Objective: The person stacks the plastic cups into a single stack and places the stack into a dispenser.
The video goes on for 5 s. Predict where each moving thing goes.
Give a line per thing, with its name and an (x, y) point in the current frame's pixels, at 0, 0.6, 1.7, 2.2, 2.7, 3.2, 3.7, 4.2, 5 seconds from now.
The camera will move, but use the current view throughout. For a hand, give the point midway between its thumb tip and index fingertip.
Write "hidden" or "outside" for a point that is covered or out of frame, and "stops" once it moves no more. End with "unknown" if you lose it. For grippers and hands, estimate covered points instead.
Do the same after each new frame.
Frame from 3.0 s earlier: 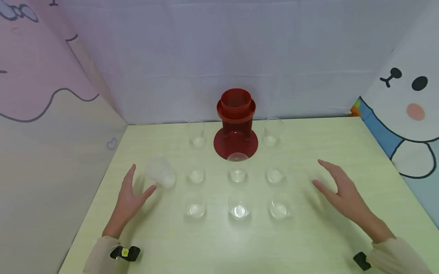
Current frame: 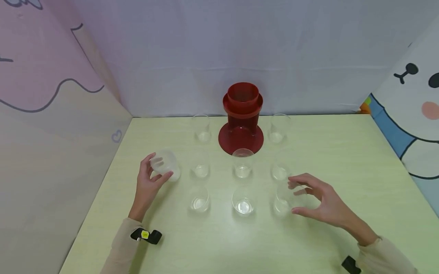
clear plastic cup: (287, 199) (286, 198) (279, 185) (272, 178) (262, 173) (255, 169) (246, 166) (239, 163) (224, 161)
right hand: (289, 195) (289, 193) (280, 182) (273, 174) (263, 169) (255, 165) (247, 160) (238, 157) (221, 157)

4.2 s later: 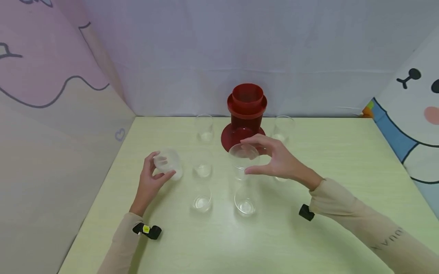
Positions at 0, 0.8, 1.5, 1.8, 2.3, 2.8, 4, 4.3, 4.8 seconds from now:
clear plastic cup: (244, 162) (228, 160) (213, 157) (206, 155) (196, 153) (183, 151) (163, 148) (162, 149) (163, 155)
right hand: (242, 157) (226, 157) (211, 152) (205, 150) (195, 146) (181, 144) (160, 142) (158, 143) (159, 151)

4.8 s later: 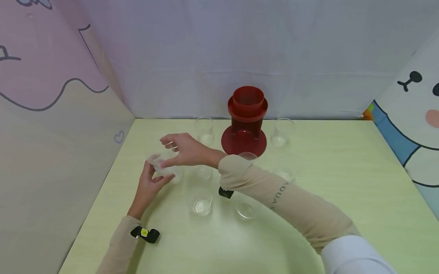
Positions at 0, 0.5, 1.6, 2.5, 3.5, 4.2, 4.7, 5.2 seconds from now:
clear plastic cup: (163, 158) (165, 164) stops
right hand: (159, 154) (162, 159) (170, 154) (189, 157) (209, 174) (221, 186) (232, 194) (240, 199)

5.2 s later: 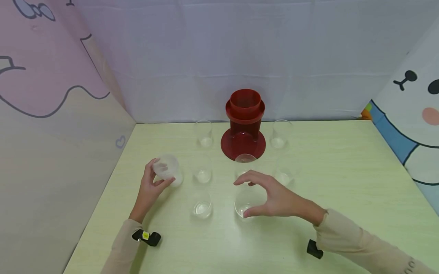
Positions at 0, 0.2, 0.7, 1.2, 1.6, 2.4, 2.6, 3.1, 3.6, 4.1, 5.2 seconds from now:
clear plastic cup: (246, 205) (246, 205) (246, 205) (246, 205) (247, 206) (247, 200) (247, 199) (244, 194) (240, 190) (235, 185) (221, 179)
right hand: (238, 199) (240, 202) (245, 205) (245, 205) (245, 206) (245, 199) (246, 197) (242, 192) (237, 188) (232, 183) (217, 174)

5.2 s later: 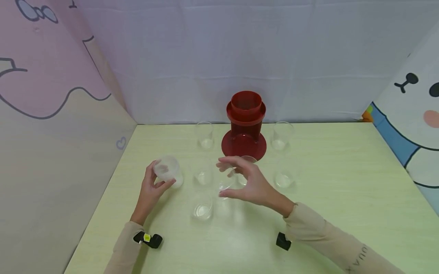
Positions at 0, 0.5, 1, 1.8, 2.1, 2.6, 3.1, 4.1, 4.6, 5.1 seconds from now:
clear plastic cup: (222, 181) (214, 176) (208, 172) (197, 167) (192, 164) (186, 162) (181, 158) (164, 155) (162, 158) (165, 164)
right hand: (218, 176) (210, 170) (204, 165) (193, 159) (188, 157) (182, 154) (177, 151) (161, 149) (158, 151) (160, 156)

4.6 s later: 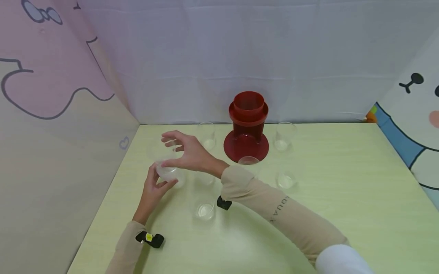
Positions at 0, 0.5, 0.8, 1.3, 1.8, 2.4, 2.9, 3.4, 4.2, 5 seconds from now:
clear plastic cup: (164, 158) (167, 164) (168, 166) (169, 168) stops
right hand: (160, 151) (162, 156) (164, 158) (166, 160) (168, 163) (168, 163) (168, 164) (169, 171) (178, 182) (187, 191)

